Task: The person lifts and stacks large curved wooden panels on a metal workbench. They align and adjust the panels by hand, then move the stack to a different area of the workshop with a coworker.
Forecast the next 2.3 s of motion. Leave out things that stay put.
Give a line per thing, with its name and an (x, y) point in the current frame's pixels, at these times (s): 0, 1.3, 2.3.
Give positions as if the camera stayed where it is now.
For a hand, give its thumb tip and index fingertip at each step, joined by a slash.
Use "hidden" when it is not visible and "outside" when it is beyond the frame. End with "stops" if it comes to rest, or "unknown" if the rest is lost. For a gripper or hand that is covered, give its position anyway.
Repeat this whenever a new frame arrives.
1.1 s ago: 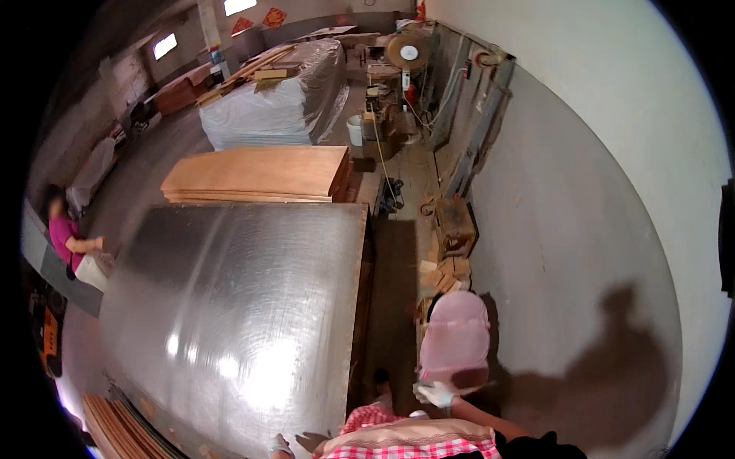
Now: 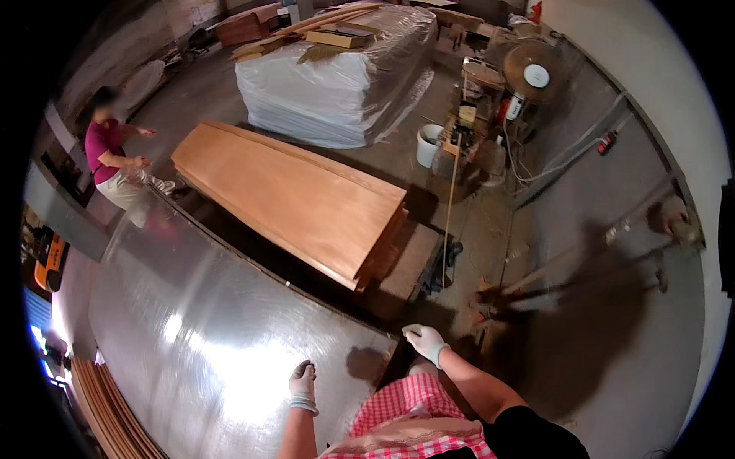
bundle of thin wooden veneer panels: (281, 195) (289, 190) (208, 376)
left hand: (309, 365)/(308, 360) (348, 243)/(344, 253) outside
right hand: (406, 333)/(403, 331) (388, 197)/(394, 192) (322, 394)/(336, 379)

